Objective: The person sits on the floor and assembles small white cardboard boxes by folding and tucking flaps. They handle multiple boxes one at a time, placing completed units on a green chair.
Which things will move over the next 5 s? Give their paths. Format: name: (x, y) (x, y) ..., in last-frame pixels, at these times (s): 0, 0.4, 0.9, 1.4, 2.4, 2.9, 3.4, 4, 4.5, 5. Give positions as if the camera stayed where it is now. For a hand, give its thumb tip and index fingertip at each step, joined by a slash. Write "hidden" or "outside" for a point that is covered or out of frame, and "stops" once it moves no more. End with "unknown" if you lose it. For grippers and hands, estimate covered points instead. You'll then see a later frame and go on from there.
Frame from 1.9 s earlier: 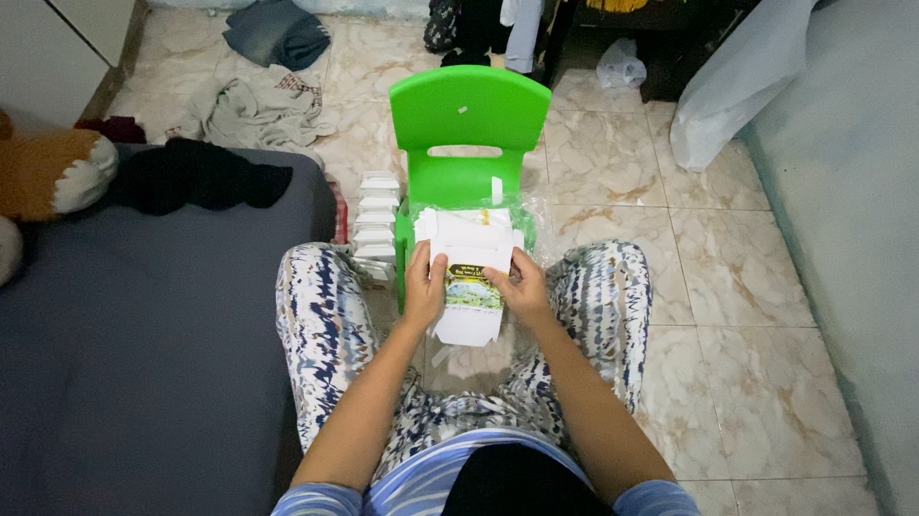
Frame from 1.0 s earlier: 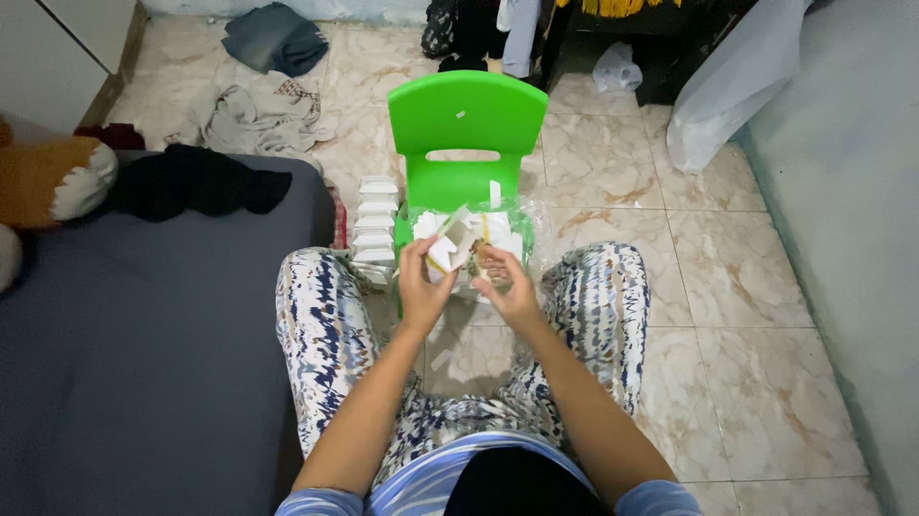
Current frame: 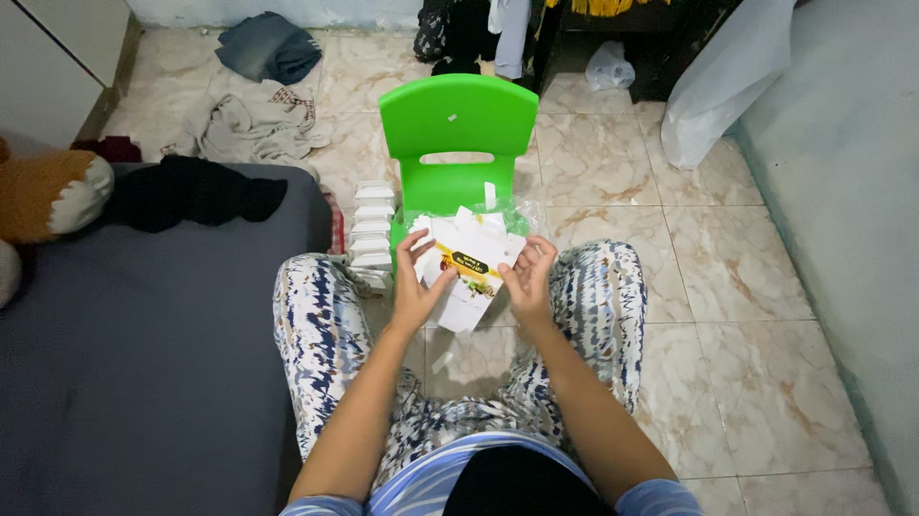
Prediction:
white cardboard box with green and yellow print: (471, 269) (473, 292) (474, 290) (471, 297) (461, 294) stops
left hand: (455, 272)/(421, 233) (456, 275)/(443, 253) (459, 270)/(452, 258) (456, 268)/(447, 269) (437, 267)/(432, 255) (444, 265)/(432, 254) (438, 260)/(429, 255) (437, 264)/(440, 260) (448, 262)/(439, 260) (448, 270)/(443, 259)
right hand: (501, 264)/(530, 235) (502, 267)/(502, 262) (500, 261)/(498, 261) (487, 266)/(502, 251) (465, 285)/(471, 270) (466, 286)/(475, 259) (468, 283)/(489, 238) (482, 275)/(480, 261) (460, 302)/(468, 259) (464, 300)/(471, 261)

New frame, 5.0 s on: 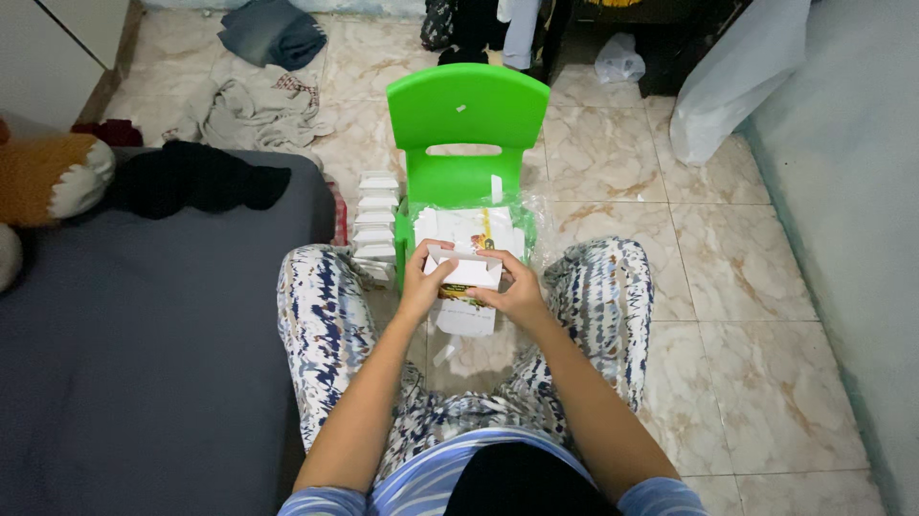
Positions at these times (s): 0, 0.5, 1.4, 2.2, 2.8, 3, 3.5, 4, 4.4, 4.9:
white cardboard box with green and yellow print: (464, 287) (468, 292) (475, 269) (483, 292) (476, 288) (474, 289) (475, 292) stops
left hand: (453, 263)/(449, 252) (447, 265)/(447, 259) (487, 293)/(453, 231) (456, 270)/(464, 247) (447, 251)/(458, 244) (445, 249)/(456, 249) (451, 253)/(457, 254) (457, 254)/(456, 255) (456, 255)/(456, 255) (450, 262)/(446, 252)
right hand: (469, 294)/(477, 254) (468, 291)/(476, 260) (511, 261)/(494, 245) (518, 249)/(510, 246) (504, 256)/(500, 257) (501, 254)/(497, 257) (500, 256)/(495, 256) (496, 258)/(501, 251) (494, 260)/(503, 250) (487, 265)/(490, 260)

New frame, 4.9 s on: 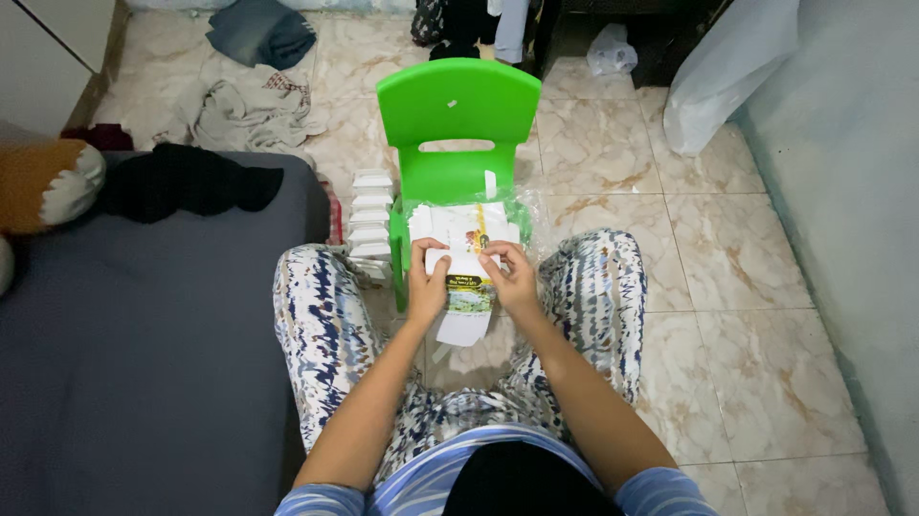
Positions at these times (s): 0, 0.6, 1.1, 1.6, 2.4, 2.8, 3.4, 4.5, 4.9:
white cardboard box with green and yellow print: (465, 291) (465, 289) (468, 286) (470, 285) (467, 282) (466, 283) (466, 282) (468, 262) (470, 263)
left hand: (445, 258)/(441, 249) (438, 254)/(441, 252) (464, 264)/(454, 254) (464, 265)/(458, 262) (442, 251)/(440, 250) (437, 247)/(436, 248) (458, 262)/(446, 248) (474, 278)/(452, 258) (475, 279)/(455, 261)
right hand: (482, 261)/(485, 256) (470, 273)/(470, 256) (483, 265)/(481, 257) (483, 264)/(482, 260) (494, 256)/(491, 250) (495, 257)/(492, 246) (491, 257)/(488, 250) (503, 247)/(502, 241) (501, 250)/(501, 250)

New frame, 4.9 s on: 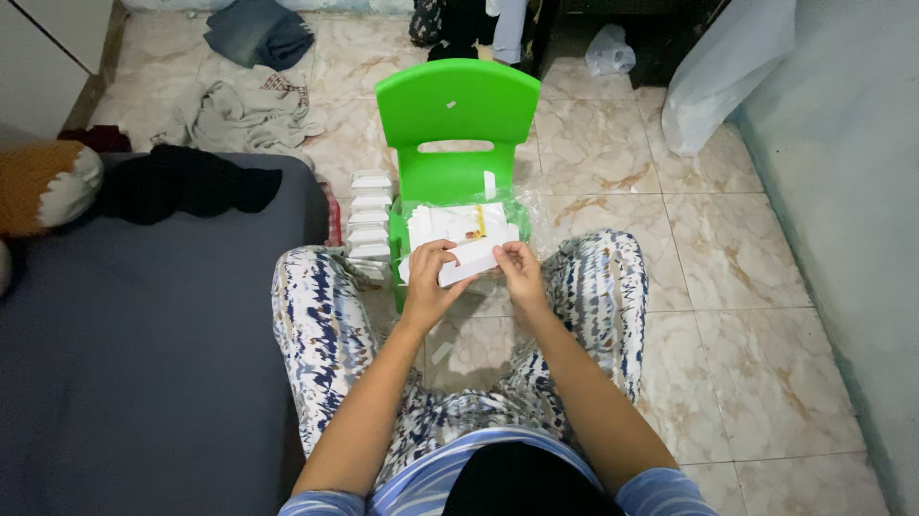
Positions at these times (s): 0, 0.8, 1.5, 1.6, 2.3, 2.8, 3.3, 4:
left hand: (474, 279)/(453, 262) (473, 281)/(456, 265) (472, 274)/(444, 257) (471, 273)/(444, 257) (444, 258)/(439, 252) (438, 251)/(423, 234) (433, 250)/(432, 234) (438, 255)/(434, 236)
right hand: (499, 250)/(499, 250) (499, 253)/(503, 256) (506, 247)/(495, 236) (506, 247)/(494, 238) (490, 257)/(491, 247) (459, 287)/(477, 249) stops

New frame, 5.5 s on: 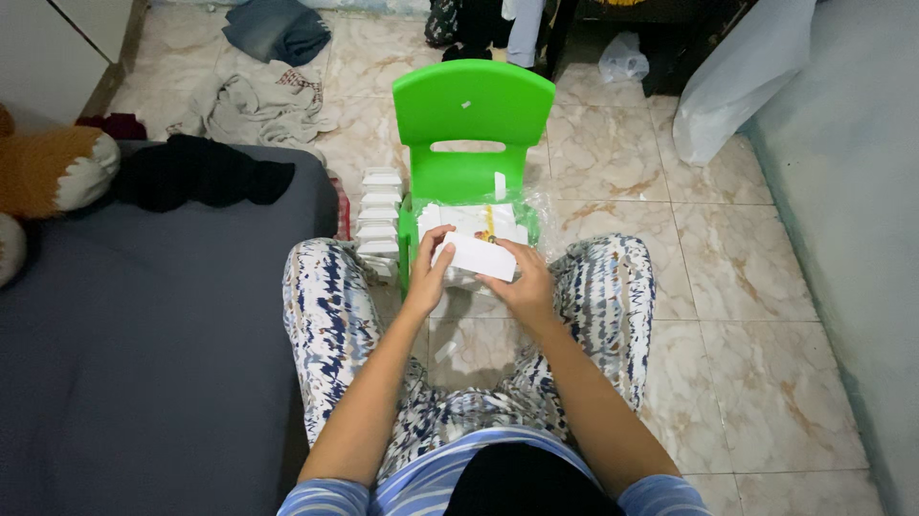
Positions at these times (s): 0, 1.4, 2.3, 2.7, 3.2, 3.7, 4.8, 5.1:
white cardboard box with green and yellow print: (478, 259) (462, 257) (480, 253) (480, 275) (482, 281) (478, 283) (471, 286) (472, 288)
left hand: (451, 247)/(451, 231) (409, 235)/(421, 231) (456, 246)/(416, 216) (466, 254)/(437, 222) (471, 258)/(469, 241) (462, 248)/(466, 242) (448, 249)/(455, 257) (440, 253)/(443, 262)
right hand: (479, 278)/(499, 241) (470, 275)/(512, 225) (493, 260)/(535, 224) (497, 258)/(526, 233) (511, 248)/(503, 245) (493, 257)/(527, 229) (523, 245)/(525, 235) (515, 247)/(509, 243)

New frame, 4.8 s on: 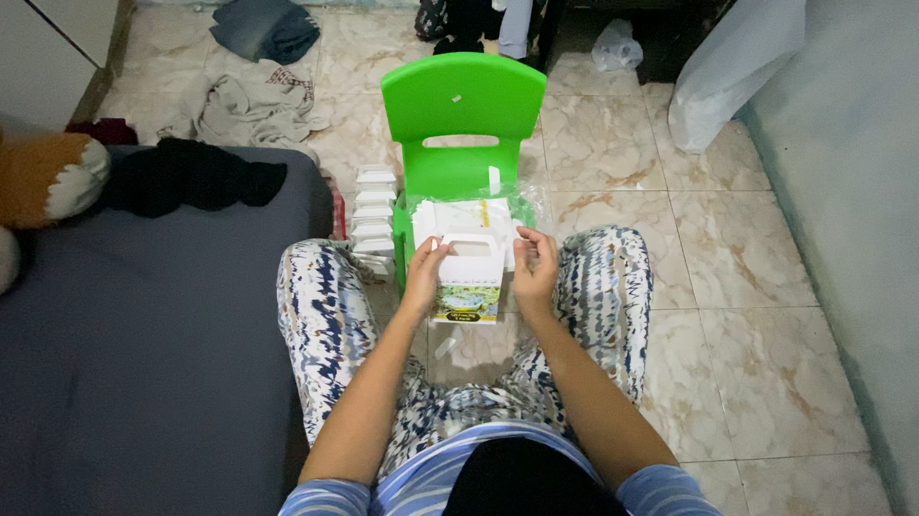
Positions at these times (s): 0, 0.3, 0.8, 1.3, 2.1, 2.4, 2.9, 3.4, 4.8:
white cardboard box with green and yellow print: (468, 284) (468, 287) (468, 283) (470, 283) (465, 289) (463, 297) (463, 301) (471, 297) (459, 260)
left hand: (444, 247)/(450, 255) (436, 253)/(439, 261) (441, 255)/(441, 261) (449, 263)/(447, 268) (442, 259)/(440, 267) (443, 266)/(439, 274) (454, 270)/(454, 276) (453, 267)/(454, 267) (430, 248)/(414, 231)
right hand: (518, 242)/(520, 231) (510, 243)/(504, 239) (502, 247)/(497, 242) (495, 252)/(492, 245) (496, 269)/(484, 248) (485, 273)/(480, 254) (483, 277)/(481, 269) (489, 268)/(490, 268) (479, 261)/(492, 226)

